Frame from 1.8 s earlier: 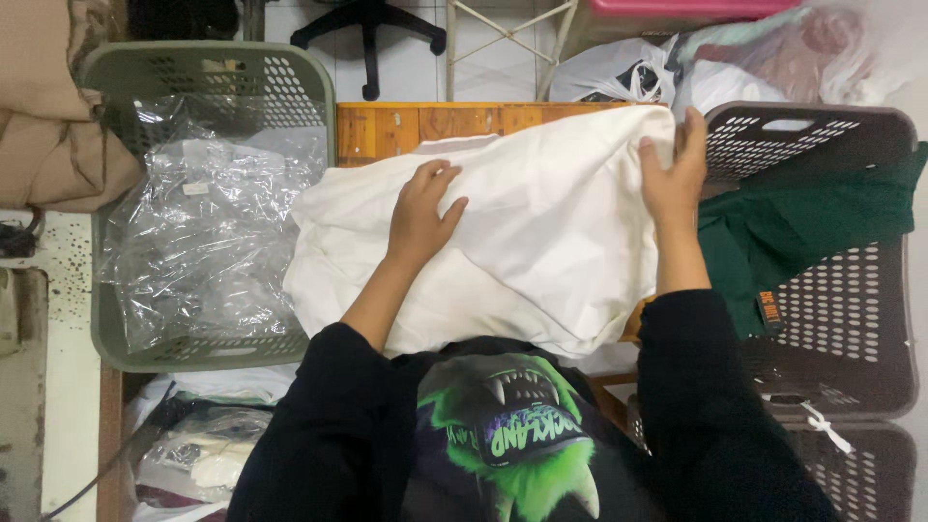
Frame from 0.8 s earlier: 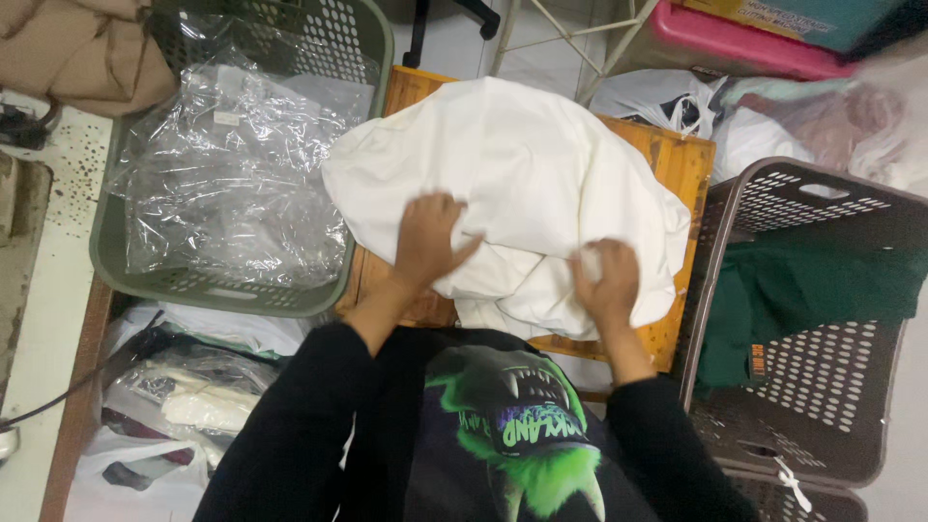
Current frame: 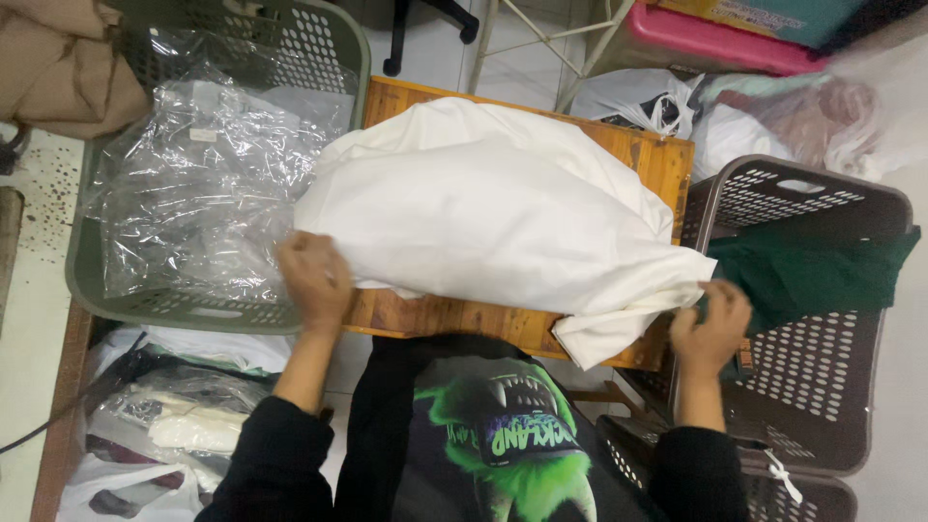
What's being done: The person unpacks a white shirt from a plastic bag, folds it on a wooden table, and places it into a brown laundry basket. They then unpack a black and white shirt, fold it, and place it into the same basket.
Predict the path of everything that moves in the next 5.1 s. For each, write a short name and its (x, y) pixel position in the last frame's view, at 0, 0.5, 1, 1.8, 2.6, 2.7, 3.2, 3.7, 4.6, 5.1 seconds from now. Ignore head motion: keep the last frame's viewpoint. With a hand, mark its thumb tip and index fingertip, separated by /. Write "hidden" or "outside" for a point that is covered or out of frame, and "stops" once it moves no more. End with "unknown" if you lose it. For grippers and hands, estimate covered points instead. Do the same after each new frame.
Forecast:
white shirt: (500, 218) (495, 206) (490, 236) (472, 241) (478, 237) (476, 236) (478, 236) (479, 237) (487, 224) (490, 228)
left hand: (331, 258)/(331, 237) (402, 284)/(401, 267) (301, 303)/(323, 300) (387, 351)/(375, 298) (430, 318)/(407, 245) (430, 318)/(407, 245) (431, 319)/(407, 246) (430, 316)/(407, 246) (353, 214)/(337, 180) (438, 324)/(440, 291)
right hand: (686, 314)/(689, 287) (619, 310)/(602, 279) (680, 317)/(666, 300) (534, 348)/(523, 281) (438, 290)/(431, 249) (442, 290)/(435, 242) (443, 291)/(415, 253) (466, 287)/(468, 251) (570, 340)/(595, 307) (532, 334)/(536, 320)

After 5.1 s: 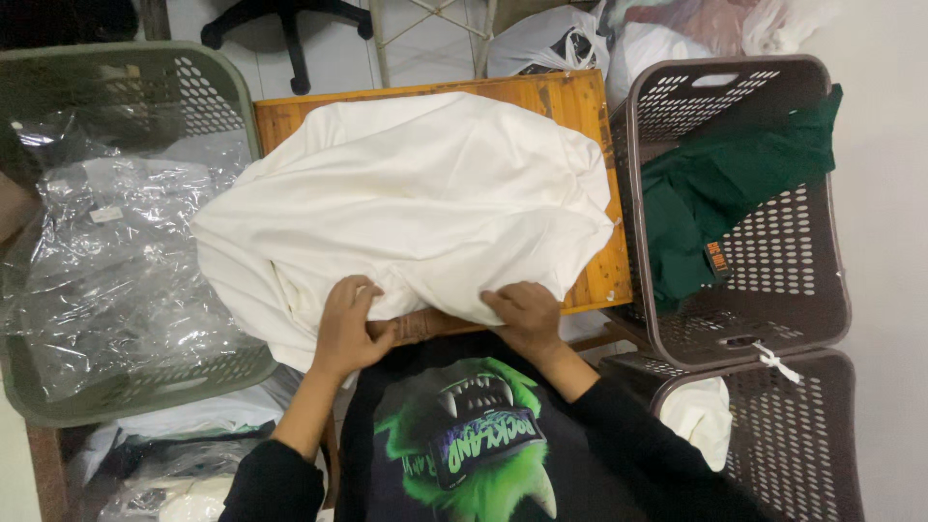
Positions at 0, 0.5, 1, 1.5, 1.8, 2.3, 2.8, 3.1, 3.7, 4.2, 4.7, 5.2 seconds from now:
white shirt: (413, 218) (391, 217) (391, 217) (383, 206) (380, 206) (323, 192) (469, 263) (417, 226) (339, 217) (344, 157) (380, 162) (396, 191)
left hand: (393, 328)/(385, 295) (373, 271)/(384, 280) (349, 270)/(357, 264) (330, 315)/(347, 272) (287, 334)/(279, 279) (202, 268)/(152, 229) (445, 327)/(428, 284) (382, 262)/(357, 220) (228, 240)/(210, 236) (233, 158)/(121, 121) (290, 273)/(300, 232) (241, 276)/(210, 235)
right hand: (486, 308)/(486, 295) (456, 310)/(456, 252) (548, 201)/(532, 202) (520, 228)/(535, 166) (540, 228)/(528, 206) (682, 221)/(670, 220) (728, 65)/(735, 70) (575, 155)/(606, 125) (552, 199)/(539, 194) (568, 111)/(583, 74) (511, 239)/(500, 232) (623, 239)/(638, 211)

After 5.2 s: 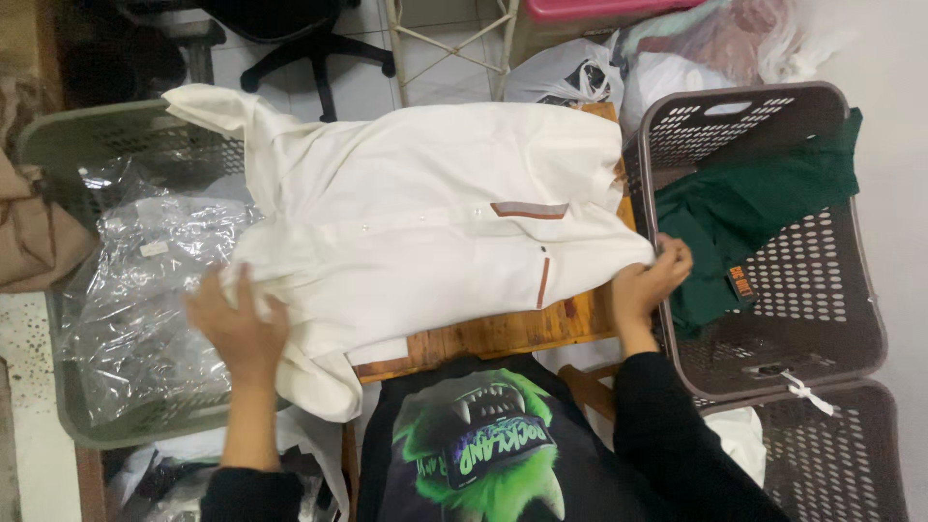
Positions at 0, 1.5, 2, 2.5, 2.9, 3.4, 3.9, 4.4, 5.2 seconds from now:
white shirt: (420, 225) (433, 239) (438, 238) (444, 243) (439, 266) (447, 287) (466, 286) (471, 285) (478, 288)
left hand: (277, 307)/(252, 269) (380, 401)/(388, 384) (380, 351)/(363, 335) (386, 323)/(391, 314) (387, 366)/(365, 368) (389, 352)/(392, 341) (430, 325)/(386, 312) (433, 313)/(411, 268) (420, 345)/(413, 337)
right hand: (643, 267)/(657, 239) (603, 292)/(608, 281) (621, 311)/(619, 300) (598, 301)/(610, 312) (595, 330)/(612, 337) (588, 304)/(588, 269) (576, 280)/(610, 260) (627, 293)/(626, 278) (582, 327)/(595, 307)

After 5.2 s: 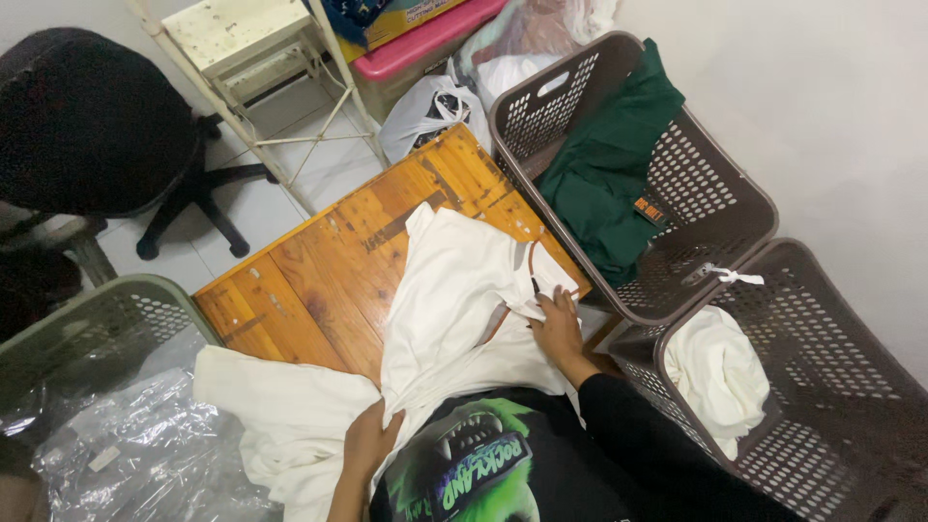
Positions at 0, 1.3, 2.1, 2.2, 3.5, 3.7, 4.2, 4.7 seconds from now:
white shirt: (428, 334) outside outside outside (739, 357) (725, 354) (781, 348) hidden
left hand: (400, 412)/(392, 408) (410, 372)/(409, 346) (747, 390)/(742, 361) (735, 380)/(724, 366) (722, 381)/(720, 372) (680, 363)/(686, 369) (451, 351)/(458, 336) (400, 431)/(362, 418)
right hand: (534, 320)/(537, 297) (687, 327)/(706, 303) (712, 444)/(744, 445) (713, 455)/(746, 459) (690, 389)/(725, 392) (682, 381)/(716, 380) (665, 295)/(663, 310) (478, 370)/(436, 329)

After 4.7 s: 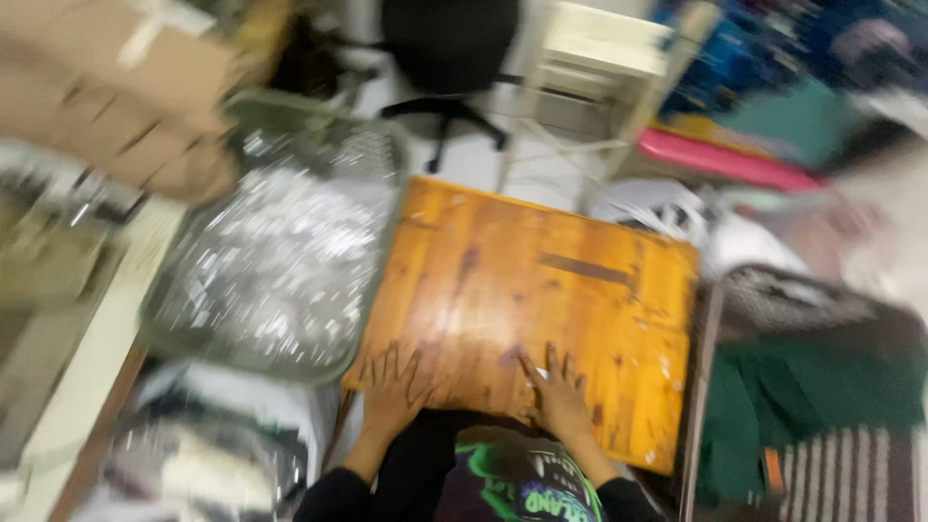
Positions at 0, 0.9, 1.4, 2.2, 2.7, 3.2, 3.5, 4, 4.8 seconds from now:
cream garment in clear wrapper: (210, 471) (210, 471) (210, 471) (210, 471) (225, 462) (222, 455) (182, 469) (193, 455) (202, 459)
left hand: (430, 388)/(419, 352) (351, 401)/(350, 389) (274, 437)/(261, 456) (255, 489)/(250, 481) (241, 488)/(231, 500) (243, 478)/(228, 493) (230, 487)/(210, 498) (226, 487)/(223, 486) (251, 476)/(238, 489)
right hand: (522, 412)/(526, 352) (520, 393)/(524, 347) (355, 410)/(373, 385) (296, 462)/(292, 449) (351, 438)/(340, 427) (281, 461)/(274, 452) (212, 498)/(193, 509) (180, 500)/(202, 462) (184, 494)/(209, 468)

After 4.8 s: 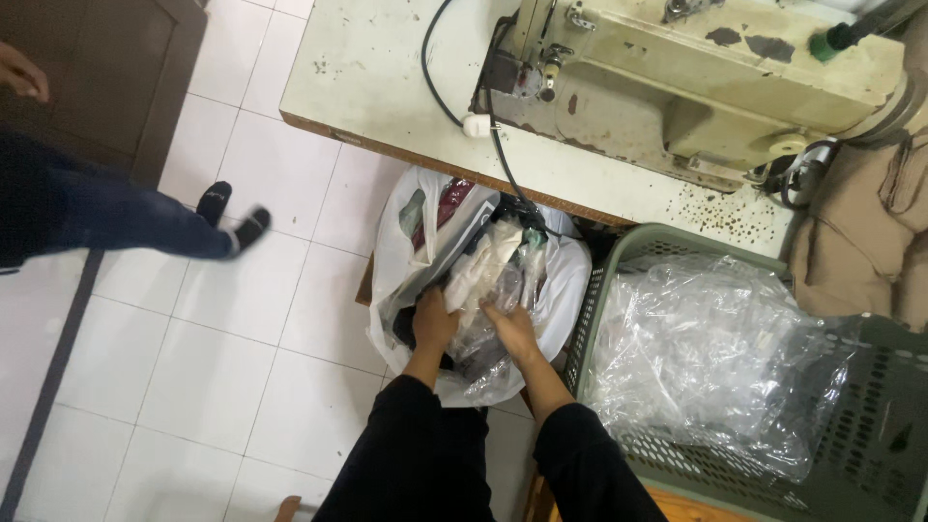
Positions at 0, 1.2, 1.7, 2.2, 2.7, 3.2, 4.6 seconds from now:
clear plastic shirt bag: hidden outside outside outside outside (843, 456) (739, 383)
left hand: (458, 311)/(442, 294) (595, 454)/(596, 432) outside outside outside (770, 436)/(737, 341) outside
right hand: (477, 305)/(488, 305) outside outside outside outside outside outside

